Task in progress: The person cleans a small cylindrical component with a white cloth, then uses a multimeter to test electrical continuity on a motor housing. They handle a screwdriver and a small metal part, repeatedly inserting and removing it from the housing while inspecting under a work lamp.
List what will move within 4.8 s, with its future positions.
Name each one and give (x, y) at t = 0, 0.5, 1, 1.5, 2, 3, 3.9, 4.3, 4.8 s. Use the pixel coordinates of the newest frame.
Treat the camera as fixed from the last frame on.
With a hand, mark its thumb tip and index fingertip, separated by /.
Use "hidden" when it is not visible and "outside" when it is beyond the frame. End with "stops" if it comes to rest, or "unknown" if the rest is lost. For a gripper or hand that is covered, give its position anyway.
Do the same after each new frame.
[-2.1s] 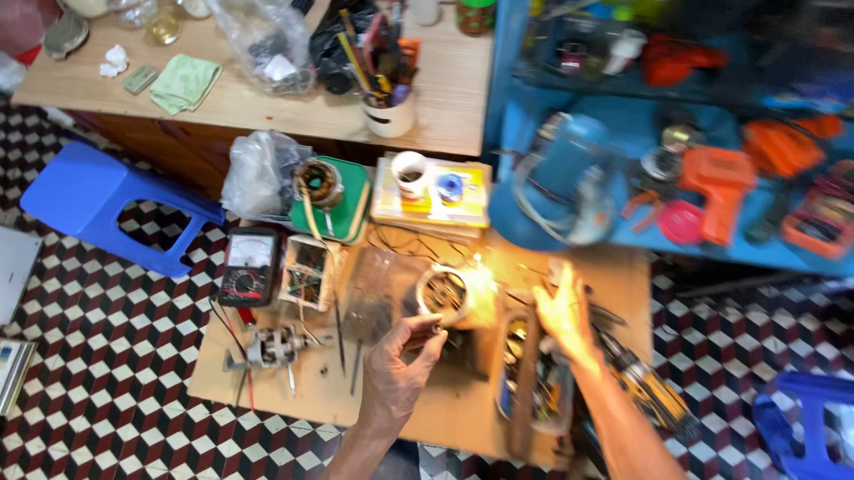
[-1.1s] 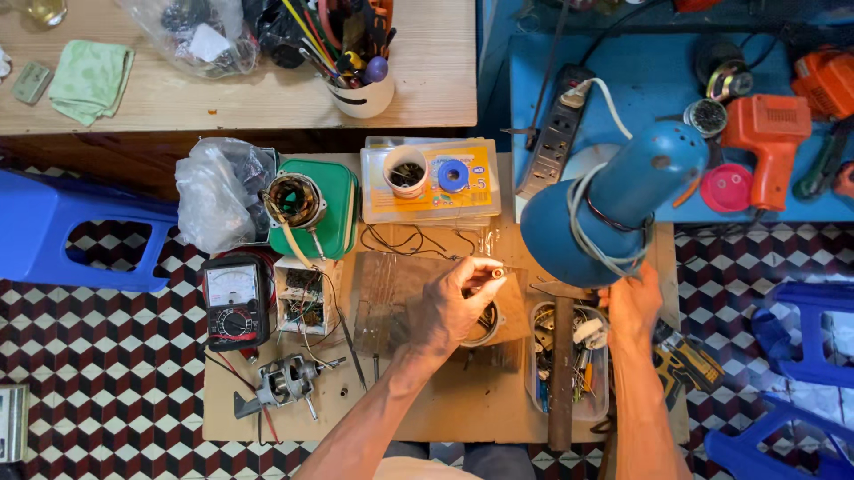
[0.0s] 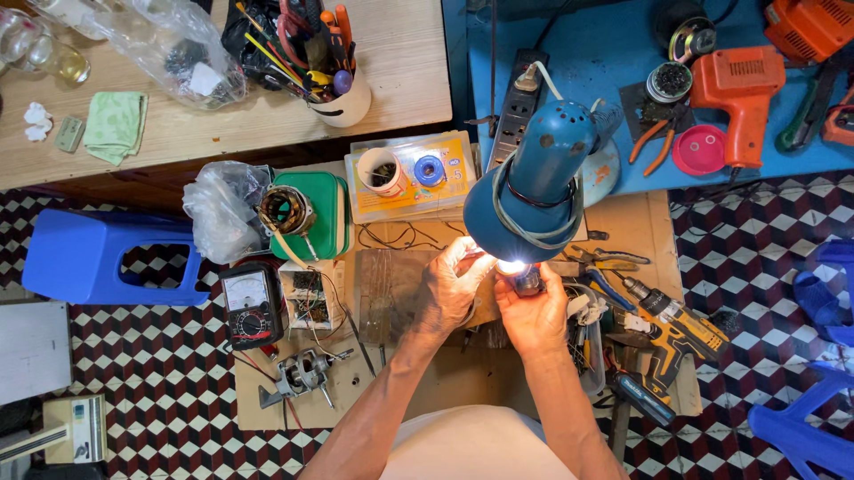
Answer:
small cylindrical metal bushing: (478, 255) (481, 252) (480, 253) (477, 251) (477, 251) (479, 251) (486, 253) (481, 250) (454, 248)
left hand: (494, 258)/(492, 248) (495, 259)/(490, 247) (496, 259)/(491, 243) (493, 259)/(485, 244) (492, 259)/(485, 246) (492, 260)/(483, 244) (491, 262)/(485, 246) (477, 259)/(479, 247) (437, 253)/(455, 251)

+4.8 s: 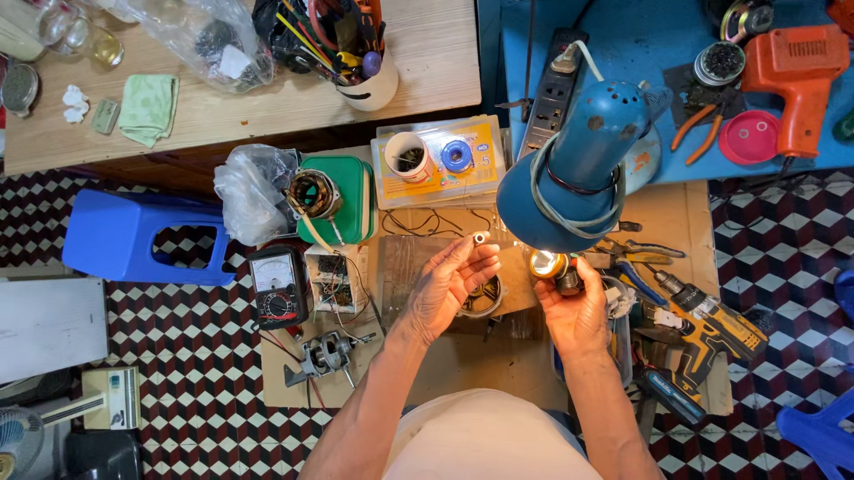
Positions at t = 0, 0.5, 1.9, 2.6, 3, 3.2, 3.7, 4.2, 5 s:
small cylindrical metal bushing: (480, 237) (482, 238) (433, 266) (458, 288) (456, 301) (455, 303) (487, 293) (511, 286) (522, 263)
black headlamp flashlight: (556, 271) (551, 271) hidden hidden (518, 230) (518, 230) (518, 230) hidden hidden
left hand: (462, 241)/(481, 240) (464, 241)/(483, 241) (418, 277)/(425, 263) (442, 295)/(458, 281) (439, 308)/(456, 295) (439, 310)/(458, 297) (471, 296)/(494, 283) (497, 286)/(521, 277) (503, 268)/(522, 262)
right hand: (583, 260)/(571, 257) (576, 262)/(568, 258) (531, 209)/(534, 187) (524, 329)/(531, 309) (501, 347)/(510, 325) (496, 350)/(505, 329) (504, 326)/(515, 305) (509, 299)/(516, 281) (525, 279)/(529, 264)

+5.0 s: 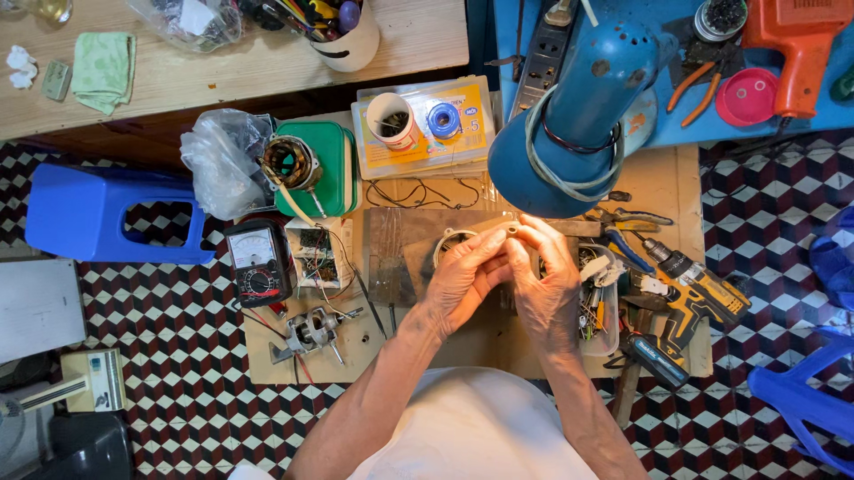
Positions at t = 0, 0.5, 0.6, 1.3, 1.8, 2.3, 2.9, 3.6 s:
small cylindrical metal bushing: (512, 229) (460, 218) (462, 219) (518, 226) stops
black headlamp flashlight: hidden hidden hidden (619, 246) (619, 241) (615, 241) (602, 245) (593, 253)
left hand: (492, 235)/(512, 229) (445, 225)/(461, 213) (446, 224)/(462, 213) (500, 223)/(512, 217) (506, 226)/(517, 222) (515, 232)/(521, 224) stops
right hand: (516, 246)/(520, 231) (519, 172)/(525, 142) (522, 171)/(531, 140) (606, 254)/(654, 227) (604, 248)/(652, 220) (600, 248)/(645, 220) (586, 253)/(634, 225) (572, 266)/(624, 232)

